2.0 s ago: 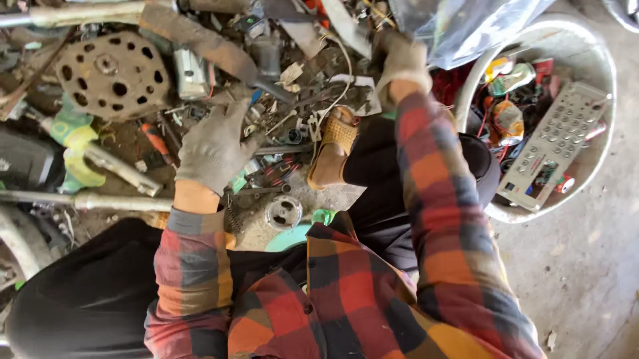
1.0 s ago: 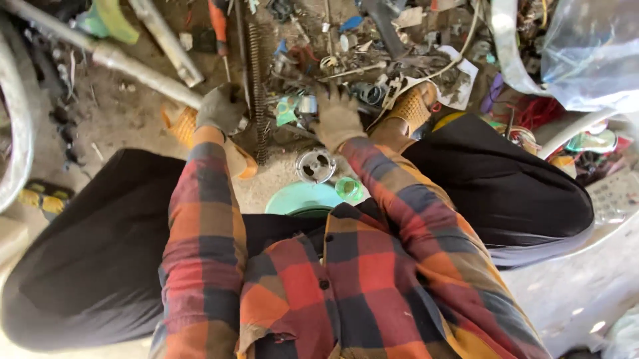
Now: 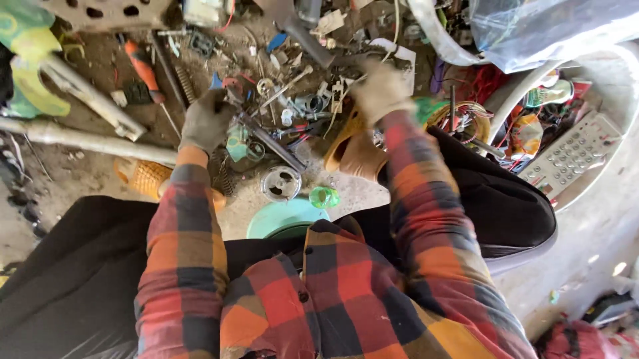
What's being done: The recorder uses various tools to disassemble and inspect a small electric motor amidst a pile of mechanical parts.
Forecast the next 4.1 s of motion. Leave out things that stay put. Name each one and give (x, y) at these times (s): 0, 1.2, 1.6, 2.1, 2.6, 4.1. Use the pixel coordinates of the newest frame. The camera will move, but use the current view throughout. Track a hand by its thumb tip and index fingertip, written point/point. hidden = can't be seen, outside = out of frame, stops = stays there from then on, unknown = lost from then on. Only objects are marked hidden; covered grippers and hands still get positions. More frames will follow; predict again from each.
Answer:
rusty cleaver with dark handle: (292, 22) (214, 12) outside outside stops
small silver electric motor: hidden hidden hidden hidden outside (25, 147)
left hand: (232, 106)/(227, 95) (33, 115)/(33, 103) outside (45, 241)/(16, 216) (91, 180)/(51, 137) outside
right hand: (349, 89)/(357, 67) (264, 121)/(258, 110) (307, 51)/(307, 45) outside outside (267, 134)/(271, 114)

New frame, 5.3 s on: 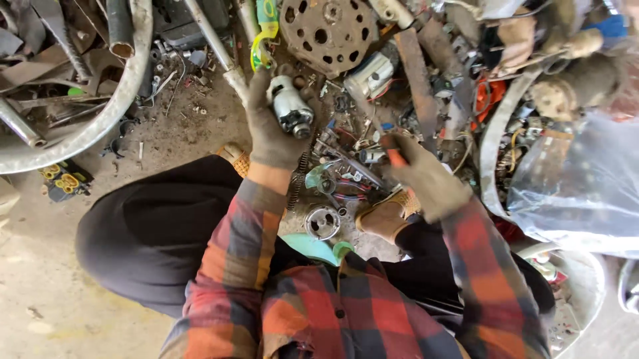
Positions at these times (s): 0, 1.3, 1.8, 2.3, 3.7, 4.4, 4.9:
small silver electric motor: (291, 106) (273, 115) (278, 110) (272, 108) (271, 105) (275, 104) (277, 108)
orange-handled screwdriver: (388, 145) (368, 214) (360, 211) (363, 204) (371, 191) (379, 180) (379, 187)
left hand: (260, 69)/(284, 69) (265, 94)/(253, 66) (273, 90)/(260, 74) (262, 87)/(253, 76) (258, 86)/(242, 71) (260, 85)/(245, 74) (265, 89)/(245, 79)
right hand: (394, 175)/(385, 149) (387, 252)/(377, 214) (368, 244)/(366, 210) (387, 243)/(375, 203) (442, 201)/(410, 179) (454, 200)/(417, 184) (417, 222)/(425, 176)

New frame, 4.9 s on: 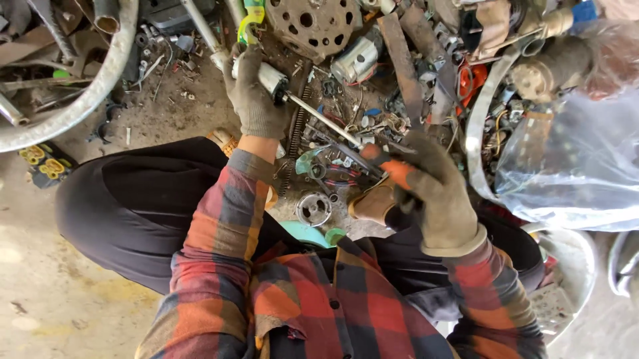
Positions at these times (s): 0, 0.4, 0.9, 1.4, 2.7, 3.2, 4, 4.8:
small silver electric motor: (266, 78) (265, 83) (258, 79) (259, 76) (254, 75) stops
orange-handled screwdriver: (369, 152) (362, 164) (356, 169) (363, 160) (366, 157) (368, 150) (363, 154) (371, 143)
left hand: (253, 55)/(232, 49) (258, 57)/(240, 44) (239, 47)/(237, 39) (241, 49)/(231, 41) (229, 49)/(228, 45) (231, 52)/(224, 44) (228, 49)/(222, 43) (225, 46)/(223, 39)
right hand: (408, 178)/(415, 134) (368, 195)/(371, 159) (374, 198)/(356, 170) (417, 154)/(395, 144) (419, 175)/(413, 143) (429, 180)/(421, 136) (401, 180)/(398, 158) (428, 171)/(442, 137)

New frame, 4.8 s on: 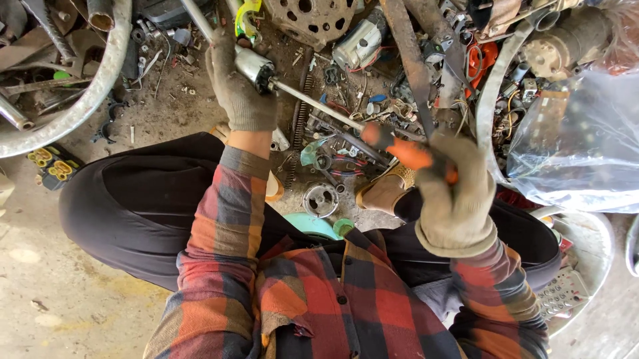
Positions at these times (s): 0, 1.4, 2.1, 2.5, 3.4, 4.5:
small silver electric motor: (252, 66) (256, 65) (267, 68) (303, 84) (289, 78) (295, 65)
orange-handled screwdriver: (372, 134) (393, 112) (401, 124) (427, 121) (447, 158) (417, 143)
left hand: (222, 40)/(221, 33) (221, 41)/(220, 28) (249, 42)/(239, 21) (318, 70)/(300, 59) (256, 36)/(279, 42) (282, 42)/(288, 30)
right hand: (432, 162)/(446, 125) (446, 155)/(454, 112) (456, 140)/(460, 122) (499, 135)/(501, 115) (549, 204)/(546, 167) (481, 158)/(491, 145)

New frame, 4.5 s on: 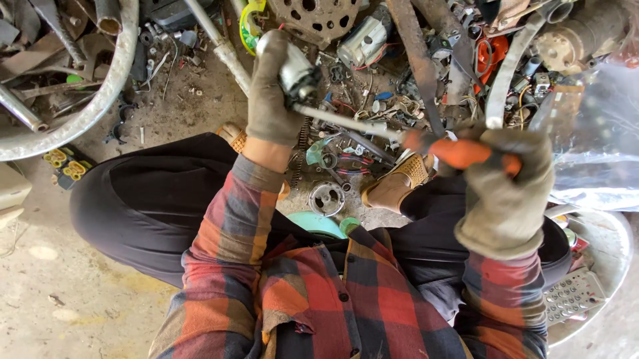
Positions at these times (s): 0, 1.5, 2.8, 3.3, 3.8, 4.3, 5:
small silver electric motor: (292, 66) (277, 74) (270, 76) (269, 76) (280, 79) (268, 90) (260, 87)
orange-handled screwdriver: (414, 141) (395, 158) (373, 167) (366, 158) (377, 161) (336, 159) (323, 149)
left hand: (276, 44)/(284, 32) (248, 41)/(257, 41) (255, 45)/(255, 37) (254, 48)/(259, 41) (268, 54)/(271, 48) (260, 63)/(263, 65) (249, 66)/(254, 65)
right hand: (480, 154)/(490, 140) (450, 189)/(471, 176) (382, 195)/(388, 158) (374, 183)/(365, 153) (413, 187)/(401, 148) (345, 177)/(336, 147) (325, 169)/(322, 145)

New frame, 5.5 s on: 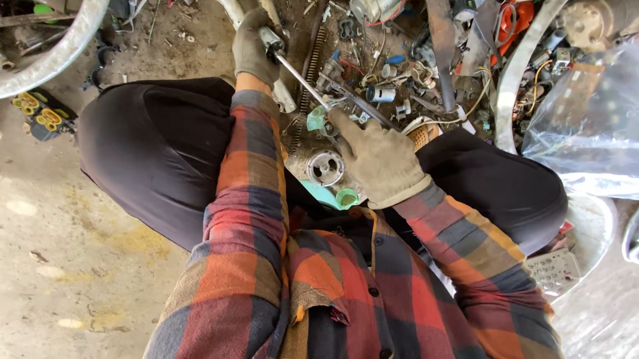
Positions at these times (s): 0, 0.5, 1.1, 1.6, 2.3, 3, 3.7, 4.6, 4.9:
rusty cleaver with dark handle: (440, 33) (440, 33) (440, 33) (440, 33) outside outside outside outside outside
small silver electric motor: (270, 41) (271, 44) (326, 25) outside outside outside outside outside outside
orange-handled screwdriver: (332, 115) (345, 102) (372, 139) (388, 161) stops
left hand: (260, 13)/(264, 13) (263, 18)/(268, 22) outside outside outside outside outside outside outside
right hand: (340, 142)/(333, 108) (357, 128)/(359, 98) (375, 128)/(375, 98) outside (480, 72)/(508, 62) (410, 3)/(413, 5) outside (402, 4)/(403, 13) outside

